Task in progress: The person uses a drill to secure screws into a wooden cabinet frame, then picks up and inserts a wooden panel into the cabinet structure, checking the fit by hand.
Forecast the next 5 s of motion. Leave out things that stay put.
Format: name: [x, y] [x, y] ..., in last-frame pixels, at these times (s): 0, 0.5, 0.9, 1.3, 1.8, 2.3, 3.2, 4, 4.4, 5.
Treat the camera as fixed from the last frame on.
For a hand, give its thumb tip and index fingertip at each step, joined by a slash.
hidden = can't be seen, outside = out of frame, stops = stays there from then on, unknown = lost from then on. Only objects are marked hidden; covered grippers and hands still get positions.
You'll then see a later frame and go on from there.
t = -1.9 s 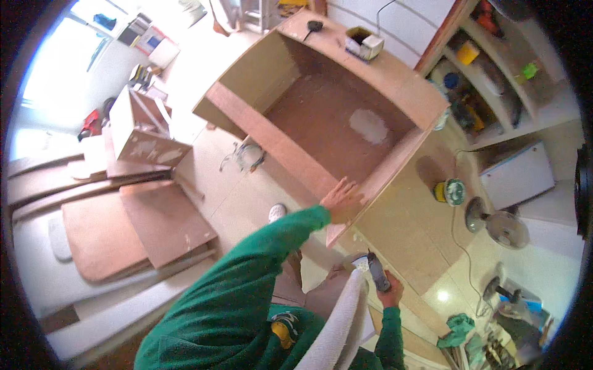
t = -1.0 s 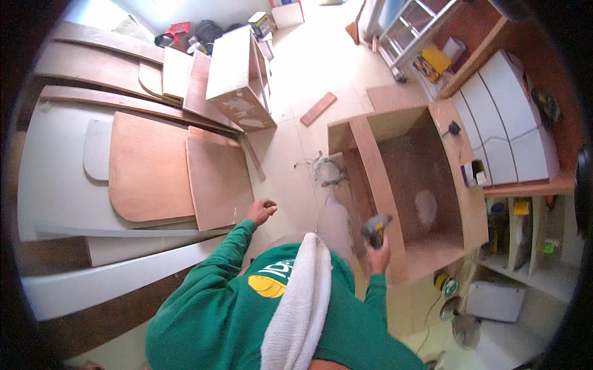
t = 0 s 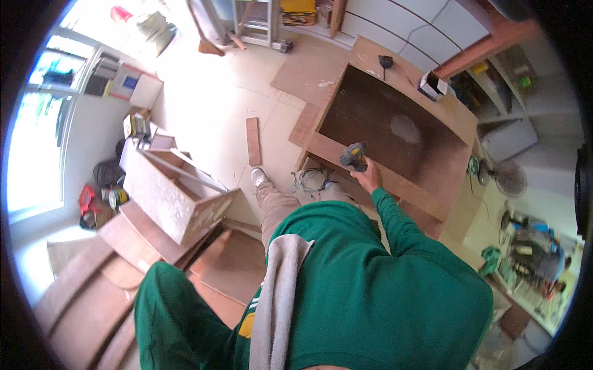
gray and yellow cordless drill: [354, 157] [313, 155] [304, 141] [335, 47] outside outside outside stops
black tape measure: [385, 62] [385, 62] [385, 62] [385, 62] [385, 62] [385, 62] [389, 72] outside outside outside
small open cardboard screw box: [433, 86] [433, 86] [433, 86] [433, 86] [433, 86] [433, 86] [433, 86] [426, 114] [413, 110] [444, 53]
left hand: [120, 286]/[113, 270] [122, 179]/[125, 173] [143, 139]/[147, 135] [202, 64]/[204, 65] outside outside [378, 68]/[396, 73] outside [436, 21]/[442, 18] [436, 50]/[432, 51]
right hand: [353, 173]/[365, 157] [307, 168]/[325, 161] [296, 154]/[314, 151] [324, 59]/[345, 57] outside outside [407, 86]/[414, 87] [419, 118]/[416, 120] [404, 113]/[402, 115] [442, 55]/[442, 61]

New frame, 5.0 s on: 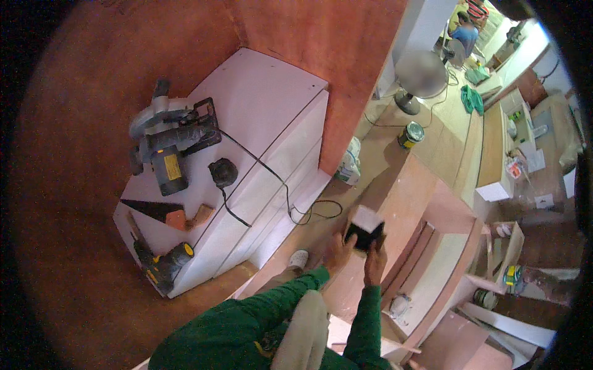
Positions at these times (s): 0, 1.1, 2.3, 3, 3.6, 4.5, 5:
small open cardboard screw box: [363, 229] [235, 92] stops
wooden cabinet frame: [412, 259] [412, 259] [401, 240] [420, 262] [450, 271] [431, 255] [420, 249]
left hand: [351, 234]/[339, 225] [282, 243]/[282, 233] [318, 285]/[320, 279] [346, 294]/[344, 288] [409, 284]/[416, 268] [397, 273]/[402, 250] [364, 257]/[368, 232]
right hand: [370, 241]/[370, 232] [322, 206]/[333, 195] [375, 279]/[366, 280] [399, 301]/[396, 296] [430, 304]/[424, 293] [364, 271]/[360, 258] [348, 261]/[343, 254]

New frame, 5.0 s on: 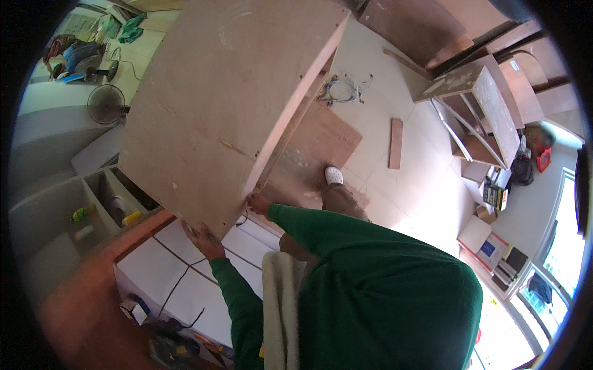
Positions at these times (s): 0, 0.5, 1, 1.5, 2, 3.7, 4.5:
wooden cabinet frame: [232, 111] [226, 103] [234, 98] [234, 95] [232, 102] [255, 96] [220, 100]
left hand: [203, 226]/[186, 218] [198, 207]/[183, 207] [208, 199]/[191, 199] [206, 196]/[187, 197] [183, 198]/[176, 216] [285, 195]/[284, 188] [328, 165]/[328, 162]
right hand: [249, 193]/[248, 195] [319, 93]/[322, 74] [282, 59]/[285, 38] [288, 52]/[289, 35] [304, 17]/[313, 1] [412, 201]/[413, 201] [425, 159]/[423, 157]

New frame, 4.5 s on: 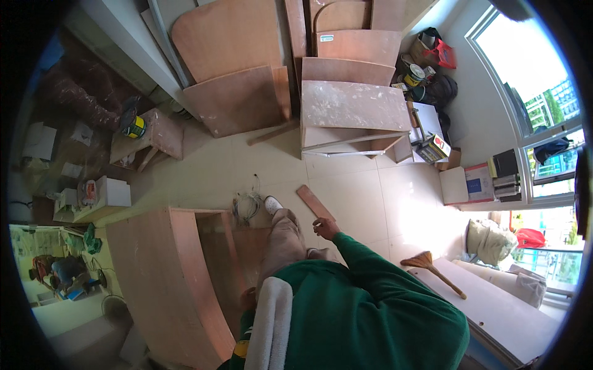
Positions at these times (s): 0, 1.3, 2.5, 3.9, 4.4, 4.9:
reddish plywood panel: [234, 102] [237, 101] [238, 136] [301, 59] [344, 95] [348, 96]
left hand: [255, 291]/[255, 287] [243, 242]/[243, 243] [219, 127]/[224, 131] [232, 139]/[240, 129] [329, 70]/[344, 74] [374, 73]/[367, 60]
right hand: [314, 228]/[314, 225] [244, 84]/[242, 73] [242, 123]/[237, 119] [423, 64]/[417, 62] [413, 124]/[403, 125] [404, 147]/[393, 152]

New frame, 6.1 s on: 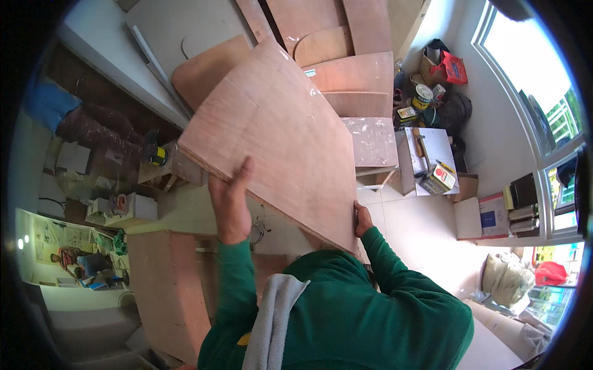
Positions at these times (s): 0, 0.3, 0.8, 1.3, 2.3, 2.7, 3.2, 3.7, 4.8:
reddish plywood panel: [278, 143] [266, 133] [264, 125] [285, 126] [311, 179] [288, 162] [212, 109] [229, 135] [247, 132]
left hand: [250, 162]/[228, 144] [219, 137]/[208, 126] [197, 151]/[190, 144] [197, 174]/[188, 163] [198, 187]/[199, 187] [180, 158]/[179, 154] [141, 119]/[129, 116] [213, 126]/[212, 119] [239, 164]/[240, 162]
right hand: [355, 201]/[345, 205] [337, 204]/[327, 208] [345, 212]/[342, 214] [287, 169]/[265, 137] [373, 158]/[377, 128] [342, 108]/[332, 96] [204, 70]/[197, 61] [227, 105]/[223, 95] [322, 111]/[322, 101]

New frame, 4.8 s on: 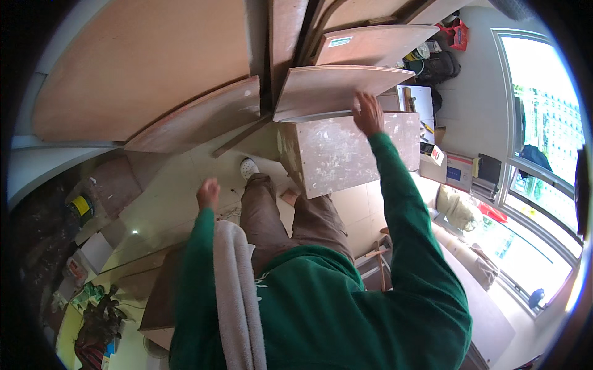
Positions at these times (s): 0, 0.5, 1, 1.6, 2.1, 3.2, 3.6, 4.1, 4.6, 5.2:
pale plywood panel: [335, 91] [343, 94] [367, 100] [524, 212] [406, 226] [410, 228] [449, 233] [483, 210] [483, 207] [497, 238]
left hand: [214, 187]/[212, 182] [301, 288]/[298, 287] [311, 261]/[308, 258] [338, 252]/[310, 220] [371, 320]/[377, 305] [410, 338]/[403, 326] [436, 336]/[427, 329] [510, 299]/[509, 290] [498, 316]/[500, 303] [505, 312]/[503, 310]
right hand: [349, 106]/[351, 90] [348, 87]/[344, 80] [392, 102]/[394, 88] [565, 238]/[573, 222] [470, 165]/[465, 162] [440, 167]/[434, 164] [479, 173]/[466, 169] [469, 147]/[462, 135] [432, 160]/[427, 154] [405, 176]/[384, 175]

